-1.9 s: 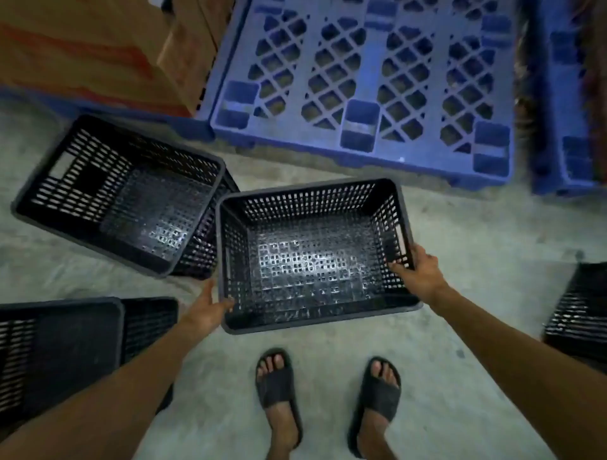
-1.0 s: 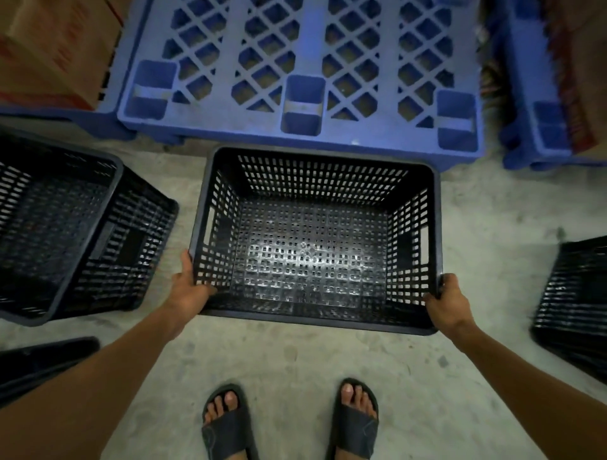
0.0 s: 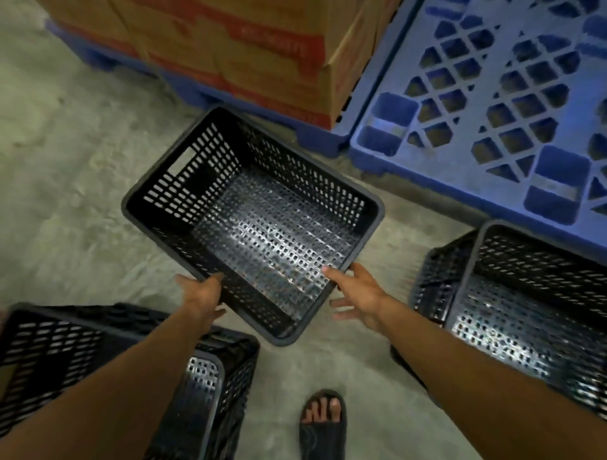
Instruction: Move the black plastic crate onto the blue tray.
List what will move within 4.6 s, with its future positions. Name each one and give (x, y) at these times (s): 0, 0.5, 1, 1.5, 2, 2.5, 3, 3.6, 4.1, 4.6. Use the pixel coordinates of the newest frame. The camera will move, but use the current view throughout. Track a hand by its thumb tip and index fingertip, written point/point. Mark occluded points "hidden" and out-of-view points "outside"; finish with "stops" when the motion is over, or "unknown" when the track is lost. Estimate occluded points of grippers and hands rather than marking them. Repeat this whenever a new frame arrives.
black plastic crate: (254, 226) (260, 225) (336, 179) (568, 322) outside outside outside outside outside outside
left hand: (223, 277)/(191, 274) (223, 286)/(213, 266) (337, 319)/(298, 268) outside outside/(567, 394) outside/(577, 423) outside/(568, 425) outside outside outside
right hand: (320, 268)/(334, 268) (339, 273)/(343, 249) outside outside outside outside outside outside outside outside

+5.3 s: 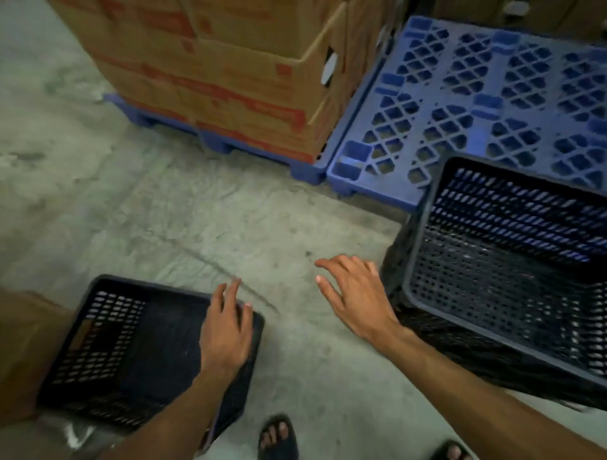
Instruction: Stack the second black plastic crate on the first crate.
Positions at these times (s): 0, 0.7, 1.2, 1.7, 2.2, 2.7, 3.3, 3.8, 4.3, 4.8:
black plastic crate: (152, 353) (151, 365) (108, 310) (314, 167) (584, 234) (590, 231) (557, 237) (536, 259) (517, 274) (533, 201)
left hand: (247, 303)/(238, 281) (153, 429)/(154, 421) (101, 400)/(98, 393) (241, 292)/(242, 282) outside outside/(473, 163) outside/(488, 159) (592, 96)/(531, 32) (599, 76)/outside (578, 103)/(559, 27)
right hand: (316, 276)/(316, 264) (214, 383)/(224, 373) (193, 323)/(198, 310) outside/(600, 210) outside outside outside outside outside outside

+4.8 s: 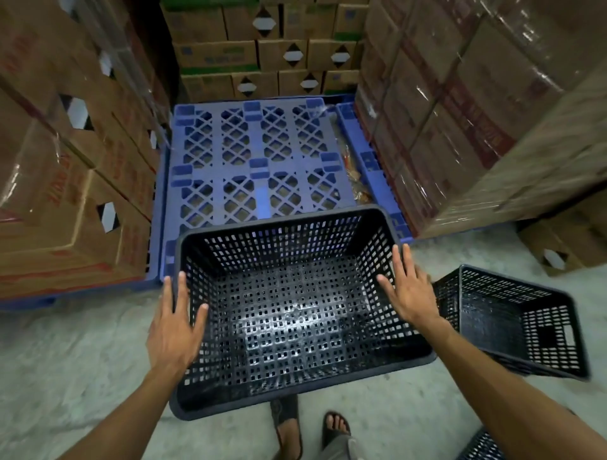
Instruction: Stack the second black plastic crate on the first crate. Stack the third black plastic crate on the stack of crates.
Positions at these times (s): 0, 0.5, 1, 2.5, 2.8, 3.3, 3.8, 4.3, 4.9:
black plastic crate: (510, 321) (510, 321) (510, 321) (537, 300) outside outside (417, 260) (311, 266) (297, 262)
left hand: (206, 306)/(181, 274) (303, 270)/(283, 234) (544, 280)/(553, 245) (487, 263)/(474, 264) (543, 217)/(538, 227) (552, 110)/(516, 119) (262, 233)/(229, 219) (119, 275)/(95, 292) (104, 274)/(67, 276)
right hand: (381, 274)/(398, 248) (442, 300)/(458, 274) outside outside outside outside outside (536, 260)/(531, 246) (499, 264)/(509, 244)

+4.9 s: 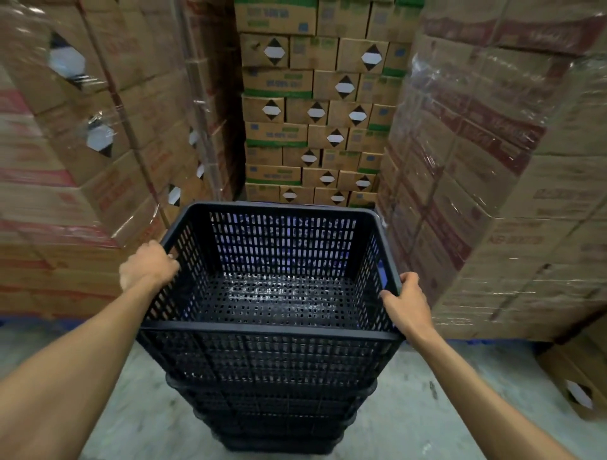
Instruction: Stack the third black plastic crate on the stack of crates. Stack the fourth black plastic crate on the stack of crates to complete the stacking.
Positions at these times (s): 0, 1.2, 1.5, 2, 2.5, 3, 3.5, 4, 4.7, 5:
left hand: (172, 257)/(155, 256) (193, 250)/(163, 225) (186, 232)/(159, 210) (198, 260)/(172, 226) (325, 248)/(302, 221) outside/(599, 430) outside outside outside outside
right hand: (383, 290)/(394, 282) (368, 248)/(385, 238) (377, 226)/(396, 213) (369, 255)/(384, 246) (464, 288)/(461, 279) outside outside outside outside outside

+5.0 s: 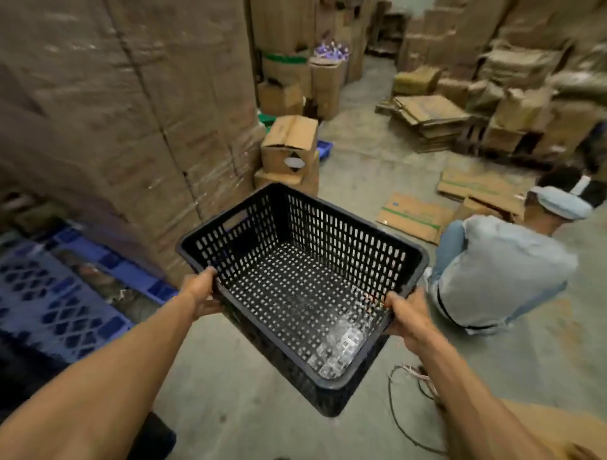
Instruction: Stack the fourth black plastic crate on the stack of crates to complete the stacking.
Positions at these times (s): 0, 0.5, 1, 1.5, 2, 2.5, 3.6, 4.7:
black plastic crate: (303, 292) (144, 164) outside outside hidden hidden outside outside
left hand: (219, 271)/(218, 281) outside unknown
right hand: (383, 302)/(381, 289) (293, 135)/(291, 122) outside outside unknown

